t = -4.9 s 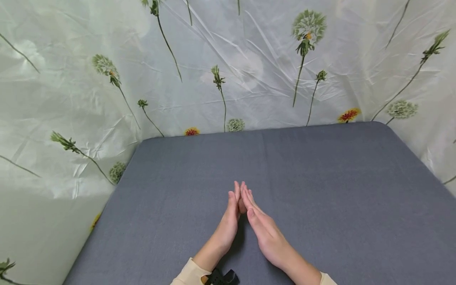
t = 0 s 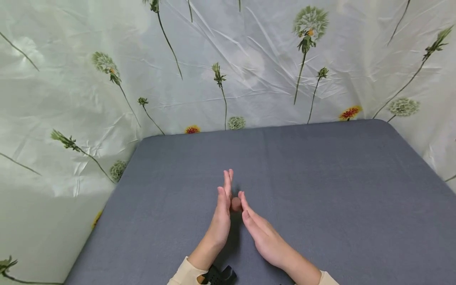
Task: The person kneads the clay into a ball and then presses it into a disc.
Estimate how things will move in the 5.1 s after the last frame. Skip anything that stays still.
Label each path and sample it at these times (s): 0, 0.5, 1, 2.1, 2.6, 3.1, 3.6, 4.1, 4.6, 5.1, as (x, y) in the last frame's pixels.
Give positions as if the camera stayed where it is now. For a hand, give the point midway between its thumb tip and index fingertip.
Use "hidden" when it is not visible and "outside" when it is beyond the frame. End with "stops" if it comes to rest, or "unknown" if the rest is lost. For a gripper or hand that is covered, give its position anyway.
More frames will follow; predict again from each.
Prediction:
brown clay lump: (237, 204) (252, 201) (245, 203) (245, 202) (254, 202) (238, 205) (234, 205) (252, 202) (238, 204) (229, 206)
left hand: (222, 178) (235, 184) (235, 184) (229, 181) (240, 187) (228, 180) (222, 176) (238, 185) (229, 181) (216, 175)
right hand: (240, 202) (253, 191) (248, 196) (250, 194) (255, 190) (240, 203) (239, 203) (253, 191) (241, 202) (235, 208)

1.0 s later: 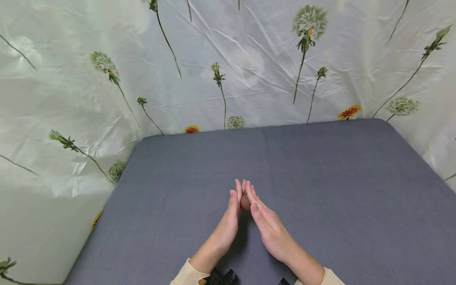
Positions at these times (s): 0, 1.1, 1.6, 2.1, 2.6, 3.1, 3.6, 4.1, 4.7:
brown clay lump: (245, 203) (244, 202) (253, 202) (238, 205) (234, 205) (252, 202) (237, 204) (229, 205) (235, 203)
left hand: (235, 184) (229, 181) (240, 186) (228, 180) (222, 176) (238, 185) (229, 181) (216, 175) (223, 176)
right hand: (248, 196) (250, 193) (255, 190) (240, 202) (239, 203) (253, 190) (241, 202) (234, 208) (239, 202)

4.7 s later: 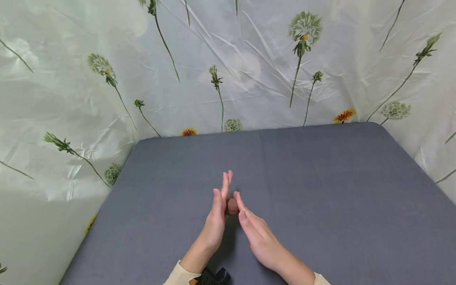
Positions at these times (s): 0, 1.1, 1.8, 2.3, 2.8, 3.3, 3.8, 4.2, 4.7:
brown clay lump: (232, 206) (229, 207) (226, 208) (237, 204) (236, 206) (226, 205) (245, 204) (229, 204) (241, 205)
left hand: (220, 179) (221, 180) (214, 178) (223, 181) (224, 183) (209, 176) (231, 185) (213, 177) (228, 184)
right hand: (236, 205) (235, 207) (233, 208) (241, 200) (239, 204) (234, 211) (247, 198) (234, 209) (237, 206)

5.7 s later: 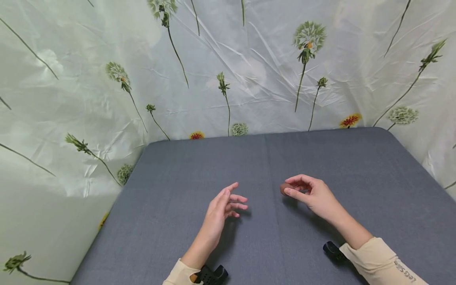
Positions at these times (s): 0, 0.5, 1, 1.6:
brown clay lump: (286, 189) (304, 193) hidden hidden
left hand: (233, 187) (224, 187) (223, 189) (210, 179)
right hand: (284, 187) (300, 192) (291, 185) (264, 183)

